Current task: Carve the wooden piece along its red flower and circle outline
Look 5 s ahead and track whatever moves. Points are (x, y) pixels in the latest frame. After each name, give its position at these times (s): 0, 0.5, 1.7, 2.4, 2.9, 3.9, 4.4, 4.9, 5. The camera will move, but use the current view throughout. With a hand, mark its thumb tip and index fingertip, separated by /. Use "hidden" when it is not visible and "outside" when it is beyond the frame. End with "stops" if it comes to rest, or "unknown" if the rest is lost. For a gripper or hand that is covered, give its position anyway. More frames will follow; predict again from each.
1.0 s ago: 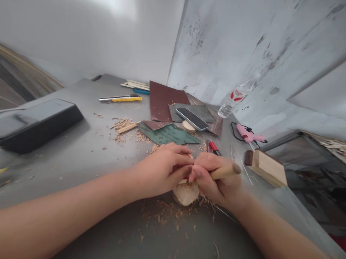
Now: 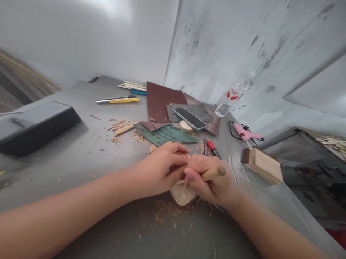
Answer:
wooden-handled carving knife: (208, 176) (230, 186) (224, 175) (231, 172) (218, 164) (221, 165) (225, 181) (217, 182) (215, 179)
wooden piece with red flower and circle: (180, 178) (186, 175) (184, 176) (186, 173) (184, 175) (186, 173) (186, 172) (185, 175) (183, 176)
left hand: (190, 170)/(191, 179) (190, 167)/(194, 170) (191, 168)/(197, 169) (189, 165)/(195, 168) (189, 166)/(196, 169) (190, 167)/(197, 167) (190, 168)/(196, 169) (191, 167)/(192, 173) (191, 167)/(195, 171)
right hand: (183, 173)/(191, 185) (194, 177)/(201, 187) (195, 168)/(198, 185) (202, 162)/(201, 177) (197, 156)/(197, 174) (200, 155)/(201, 173) (197, 169)/(199, 183) (191, 172)/(195, 183) (191, 169)/(194, 181)

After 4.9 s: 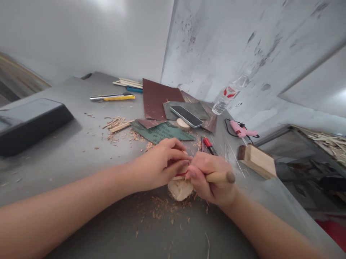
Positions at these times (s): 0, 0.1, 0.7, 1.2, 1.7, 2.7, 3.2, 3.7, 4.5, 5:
wooden-handled carving knife: (212, 177) (210, 174) (221, 174) (200, 172) (208, 174) (211, 173) (212, 173) (222, 176) (219, 165) (218, 159)
right hand: (187, 168)/(191, 179) (187, 165)/(190, 177) (193, 166)/(195, 178) (182, 168)/(190, 181) (181, 171)/(189, 183) (188, 169)/(193, 180) (188, 168)/(190, 179) (196, 170)/(197, 181) (196, 159)/(198, 175) (199, 155)/(197, 170)

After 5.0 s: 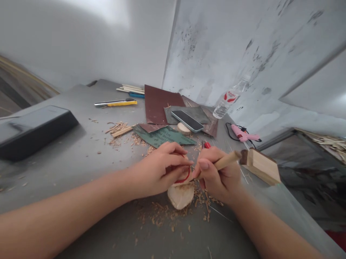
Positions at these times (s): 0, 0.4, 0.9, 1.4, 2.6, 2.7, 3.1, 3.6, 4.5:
wooden-handled carving knife: (217, 165) (216, 163) (212, 157) (204, 167) (198, 189) (199, 187) (197, 182) (195, 180) (197, 178)
wooden piece with red flower and circle: (181, 175) (176, 170) (173, 171) (172, 170) (173, 177) stops
left hand: (184, 169)/(191, 171) (182, 161)/(186, 151) (185, 153)/(185, 144) (189, 152)/(192, 152) (185, 137)/(194, 159) (183, 137)/(194, 159) (181, 138)/(194, 158) (187, 145)/(193, 155) (190, 150)/(190, 156)
right hand: (198, 161)/(197, 176) (211, 157)/(203, 176) (228, 113)/(217, 157) (220, 137)/(222, 180) (224, 151)/(211, 187) (231, 139)/(215, 177) (248, 131)/(231, 173) (229, 119)/(220, 158) (238, 119)/(228, 159)

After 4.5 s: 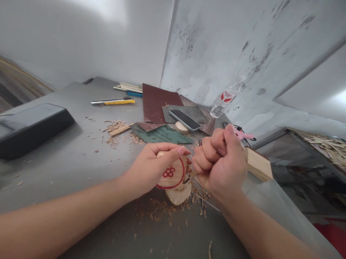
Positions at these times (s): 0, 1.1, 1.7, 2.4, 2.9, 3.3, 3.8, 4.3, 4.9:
wooden-handled carving knife: (194, 173) (192, 176) (193, 181) (196, 180) (196, 177) (194, 176) (198, 179) (194, 176) (199, 182)
right hand: (233, 117)/(223, 155) (225, 124)/(217, 161) (217, 131)/(208, 171) (206, 139)/(210, 177) (231, 115)/(222, 153) (217, 116)/(213, 150) (228, 120)/(221, 161) (233, 118)/(222, 158) (225, 122)/(217, 160)

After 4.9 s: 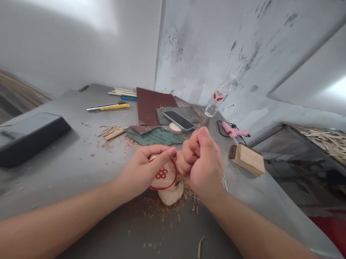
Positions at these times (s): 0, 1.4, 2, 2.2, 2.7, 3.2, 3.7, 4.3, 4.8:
wooden-handled carving knife: (181, 177) hidden hidden hidden (206, 152) (165, 172) (166, 169) (168, 169) (169, 168)
wooden piece with red flower and circle: (163, 173) (162, 172) (161, 174) (161, 174) (157, 168) (157, 165) stops
long thin metal rod: (201, 204) (201, 204) (228, 214) (270, 234) hidden hidden hidden hidden hidden
left hand: (177, 151)/(180, 157) (175, 147)/(177, 153) (176, 147)/(177, 155) (177, 147)/(177, 154) (172, 144)/(175, 151) (171, 141)/(174, 153) (171, 142)/(174, 155) (167, 140)/(167, 154) (168, 140)/(167, 156)
right hand: (202, 121)/(200, 157) (214, 188)/(207, 188) (243, 221)/(241, 235) (250, 204)/(249, 209) (208, 109)/(207, 139) (180, 132)/(174, 160) (180, 124)/(175, 153) (186, 126)/(180, 155) (188, 125)/(180, 153)

